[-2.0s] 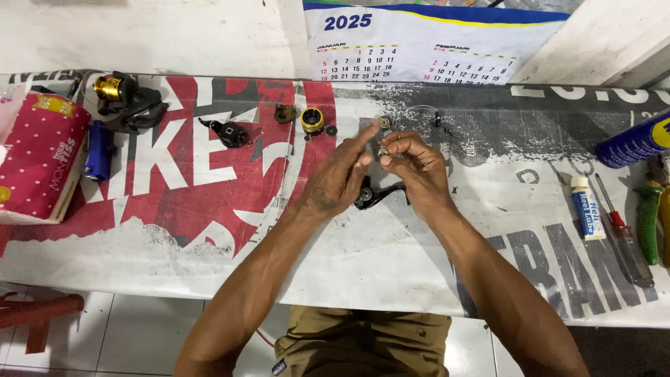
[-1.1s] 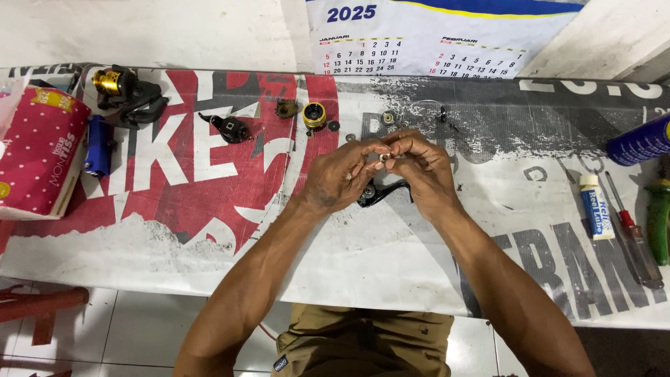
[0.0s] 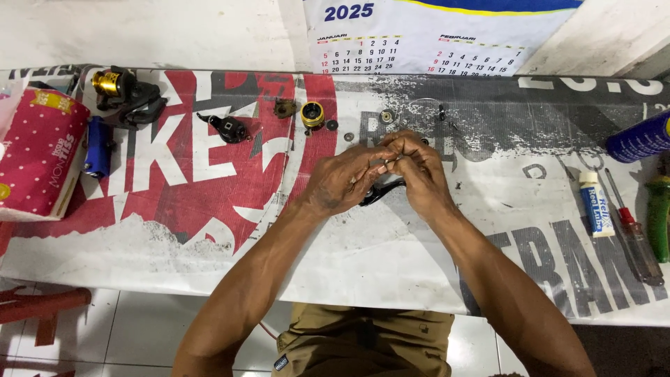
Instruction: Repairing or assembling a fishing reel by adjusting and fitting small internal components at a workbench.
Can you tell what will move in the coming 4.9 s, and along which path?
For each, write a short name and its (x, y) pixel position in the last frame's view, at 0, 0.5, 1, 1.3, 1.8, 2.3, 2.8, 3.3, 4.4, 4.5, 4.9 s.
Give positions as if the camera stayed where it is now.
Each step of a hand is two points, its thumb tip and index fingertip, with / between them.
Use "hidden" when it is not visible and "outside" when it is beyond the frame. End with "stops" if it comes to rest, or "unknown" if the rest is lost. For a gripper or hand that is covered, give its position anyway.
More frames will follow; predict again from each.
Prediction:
left hand: (384, 161)/(390, 152) (386, 172)/(392, 159) (380, 169)/(379, 159) (394, 178)/(378, 172) (393, 174)/(383, 174) (383, 170)/(388, 156) (382, 165)/(386, 156) (383, 166)/(379, 164) (380, 174)/(377, 160) (381, 169)/(384, 162) (383, 169)/(371, 168)

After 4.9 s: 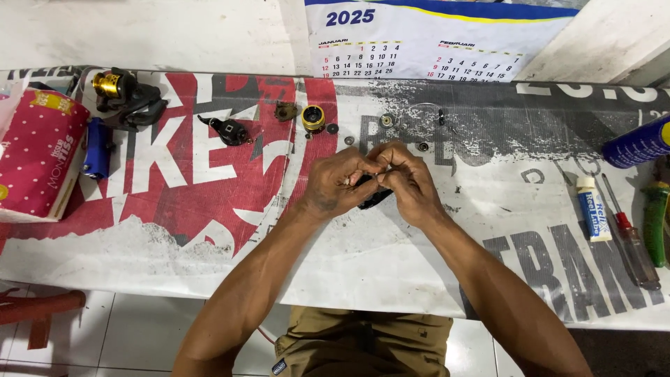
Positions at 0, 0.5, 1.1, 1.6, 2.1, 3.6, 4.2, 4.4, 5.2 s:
small silver ball bearing: (382, 172) (382, 170) (382, 168) (381, 163) (378, 158) (382, 155) (380, 150) (380, 149) (377, 155)
small brass pinion gear: (347, 182) (348, 184) (345, 182) (344, 175) (340, 165) stops
left hand: (384, 172)/(372, 171) (383, 168)/(385, 167) (385, 174)/(385, 156) (376, 163)/(381, 159) (383, 170)/(379, 157) (379, 151)/(385, 154) (381, 155)/(382, 150) (382, 153)/(384, 149) (376, 154)/(379, 150)
right hand: (382, 173)/(382, 173) (388, 170)/(389, 171) (391, 163)/(383, 164) (390, 156)/(380, 165) (388, 169)/(378, 152) (383, 159)/(381, 144) (388, 154)/(382, 136) (387, 154)/(383, 138) (380, 161)/(377, 145)

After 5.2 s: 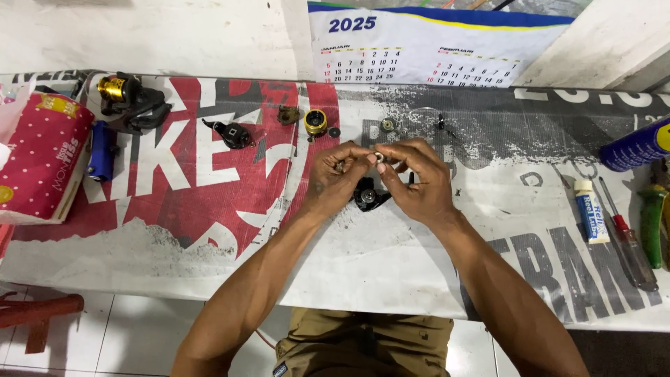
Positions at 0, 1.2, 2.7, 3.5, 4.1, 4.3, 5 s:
small silver ball bearing: (379, 157) (387, 172) (380, 165) (385, 165) (391, 169) (393, 161) (384, 158)
small brass pinion gear: (339, 167) (350, 185) (342, 179) (348, 182) (354, 184) (352, 179) (343, 169)
left hand: (377, 157)/(381, 153) (385, 174)/(385, 160) (382, 173)/(379, 157) (384, 169)/(385, 163) (388, 173)/(390, 167) (390, 168)/(392, 160) (381, 162)/(385, 150)
right hand: (381, 163)/(379, 148) (387, 173)/(383, 172) (392, 169)/(383, 163) (397, 159)/(390, 154) (395, 160)/(403, 169) (408, 153)/(408, 160) (397, 157)/(394, 159)

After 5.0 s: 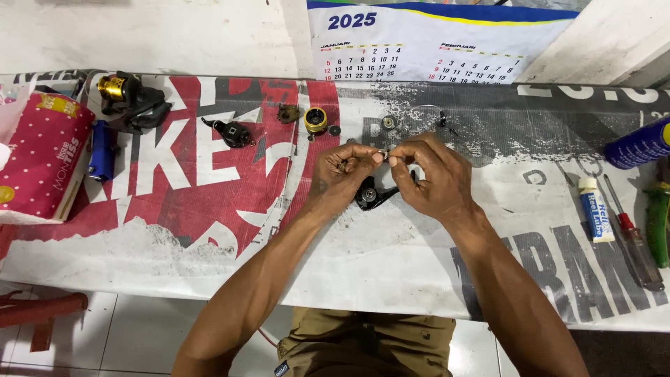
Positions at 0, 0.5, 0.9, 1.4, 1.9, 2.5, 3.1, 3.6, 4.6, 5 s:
small silver ball bearing: (384, 155) (385, 157) (384, 158) (390, 156) (393, 158) (385, 167) (383, 168) (385, 167) (384, 174) (378, 173)
small brass pinion gear: (342, 167) (343, 166) (342, 166) (343, 168) (348, 182) hidden hidden hidden hidden hidden
left hand: (381, 159)/(385, 147) (374, 165)/(388, 163) (380, 163)/(381, 156) (384, 163)/(382, 155) (374, 159)/(382, 167) (382, 168)/(389, 155) (383, 171)/(387, 160) (382, 168)/(389, 157) (392, 176)/(385, 171) (390, 175)/(375, 175)
right hand: (398, 154)/(394, 156) (389, 160)/(388, 150) (387, 162)/(385, 152) (390, 162)/(396, 155) (398, 159)/(397, 159) (389, 164)/(391, 170) (386, 166)/(389, 168) (393, 166)/(393, 171) (384, 173)/(385, 175) (381, 174)/(381, 174)

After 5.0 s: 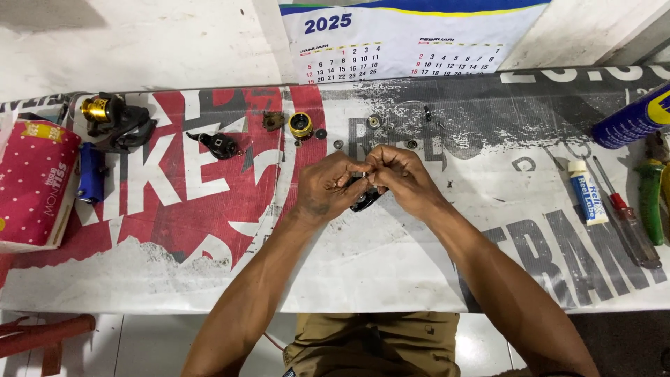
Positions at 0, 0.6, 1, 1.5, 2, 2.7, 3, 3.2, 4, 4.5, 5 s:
small silver ball bearing: (365, 174) hidden hidden hidden (372, 153) (369, 147) (370, 147) (368, 145) (367, 151) (364, 167) (360, 161)
small brass pinion gear: hidden hidden hidden hidden (333, 178) (346, 189) (346, 192) (345, 189) (343, 182) (339, 178) (346, 184)
left hand: (377, 176)/(362, 176) (377, 175)/(378, 173) (379, 175)/(384, 167) (375, 172)/(371, 170) (375, 176)/(366, 144) (377, 194)/(375, 160) (372, 203)/(367, 193) (376, 185)/(364, 189) (377, 178)/(372, 129) (365, 172)/(360, 122) (363, 182)/(345, 118)
right hand: (370, 175)/(369, 175) (378, 176)/(377, 181) (386, 181)/(390, 184) (375, 175)/(376, 179) (380, 159)/(380, 155) (376, 150)/(371, 140) (372, 151)/(369, 147) (364, 157)/(363, 150) (379, 159)/(374, 158) (366, 171)/(363, 152) (368, 163)/(364, 136)

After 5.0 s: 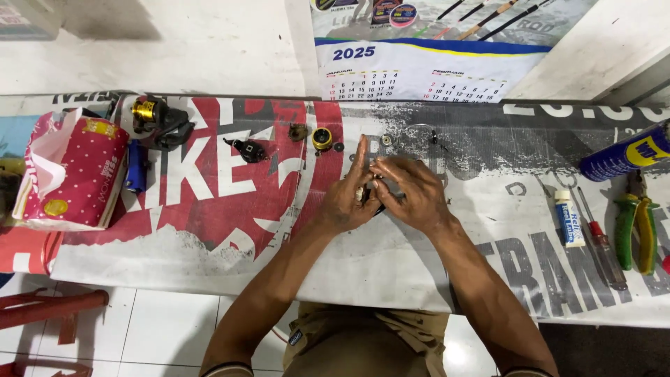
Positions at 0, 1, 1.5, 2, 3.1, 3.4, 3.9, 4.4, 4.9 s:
small silver ball bearing: (373, 176) (381, 166) (379, 165) (381, 166) (374, 174) (376, 170) (371, 163) (359, 154) (365, 159)
small brass pinion gear: (359, 194) (347, 179) (349, 179) (349, 178) hidden hidden (342, 181) (336, 174) (340, 176)
left hand: (374, 193)/(363, 140) (386, 165)/(370, 150) (378, 164)/(382, 161) (376, 165)/(379, 162) (370, 169)/(371, 194) (374, 174)/(378, 196) (367, 166)/(371, 157) (360, 158)/(360, 150) (367, 162)/(366, 157)
right hand: (380, 178)/(379, 157) (389, 169)/(403, 141) (384, 169)/(384, 155) (386, 169)/(384, 155) (378, 174)/(368, 159) (379, 173)/(371, 155) (384, 170)/(376, 153) (377, 176)/(369, 162) (379, 170)/(382, 167)

